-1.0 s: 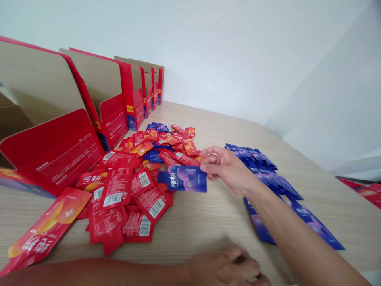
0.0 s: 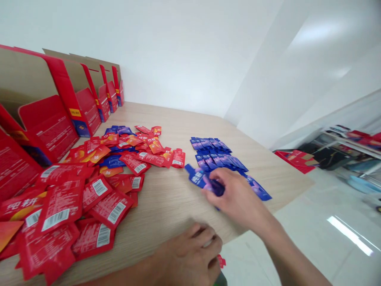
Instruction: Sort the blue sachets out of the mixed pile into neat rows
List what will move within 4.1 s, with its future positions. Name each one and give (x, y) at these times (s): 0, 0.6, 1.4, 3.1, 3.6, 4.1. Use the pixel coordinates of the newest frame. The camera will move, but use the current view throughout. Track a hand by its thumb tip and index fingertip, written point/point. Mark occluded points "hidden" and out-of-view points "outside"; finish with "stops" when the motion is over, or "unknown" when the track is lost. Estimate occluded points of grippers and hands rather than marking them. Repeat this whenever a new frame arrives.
blue sachet: (204, 181) (252, 187) hidden hidden hidden hidden
blue sachet: (113, 161) (113, 161) (113, 161) (150, 196) (245, 176) (239, 189)
right hand: (207, 189)/(211, 184) (248, 184)/(257, 188) (155, 173)/(153, 176) (156, 209)/(157, 195) (242, 180)/(249, 179) (235, 186)/(241, 187)

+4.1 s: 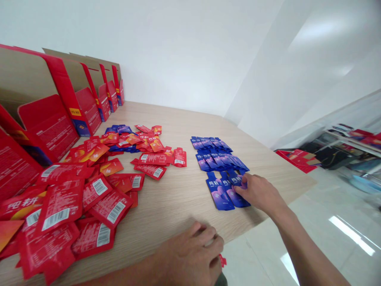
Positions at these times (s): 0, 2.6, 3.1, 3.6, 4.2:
blue sachet: hidden (135, 91) (160, 177) (173, 185) (177, 195)
blue sachet: hidden (127, 122) (160, 215) (165, 217) (165, 217)
blue sachet: hidden (121, 94) (143, 198) (139, 213) (139, 213)
right hand: (236, 185)/(242, 186) (129, 101)/(131, 98) (153, 173)/(156, 179) (181, 194)/(178, 192) (178, 204)/(180, 183)

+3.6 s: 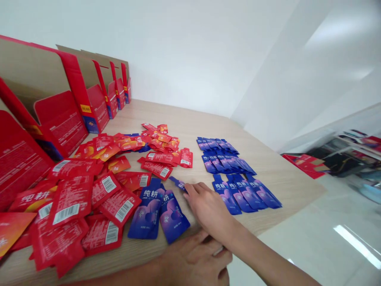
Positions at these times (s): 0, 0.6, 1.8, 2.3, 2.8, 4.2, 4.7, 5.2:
blue sachet: (180, 186) (185, 196) hidden hidden hidden hidden hidden hidden
blue sachet: (173, 218) (173, 218) (173, 218) (175, 203) (190, 198) hidden hidden hidden
blue sachet: (147, 212) (147, 212) (147, 212) (147, 212) (147, 212) (146, 214) (169, 207) (204, 190)
left hand: (229, 267)/(223, 261) (230, 268)/(223, 262) (229, 268)/(231, 257) (224, 273)/(219, 262) (230, 273)/(226, 265) unknown
right hand: (189, 195)/(186, 193) (185, 206)/(187, 184) (205, 196)/(214, 185) (180, 215)/(180, 199) (196, 208)/(193, 190) (136, 238)/(146, 203) (162, 224)/(165, 206) (208, 198)/(209, 193)

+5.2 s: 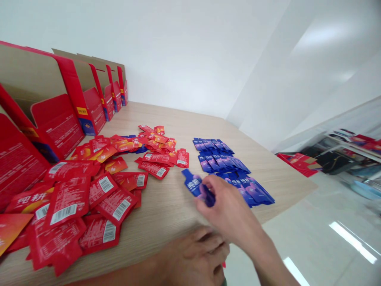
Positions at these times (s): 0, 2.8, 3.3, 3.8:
blue sachet: hidden (124, 135) (156, 194) (158, 217)
blue sachet: hidden hidden (168, 177) (170, 188)
right hand: (202, 196)/(203, 191) (134, 136)/(132, 134) (166, 183)/(163, 196) (178, 195)/(179, 188)

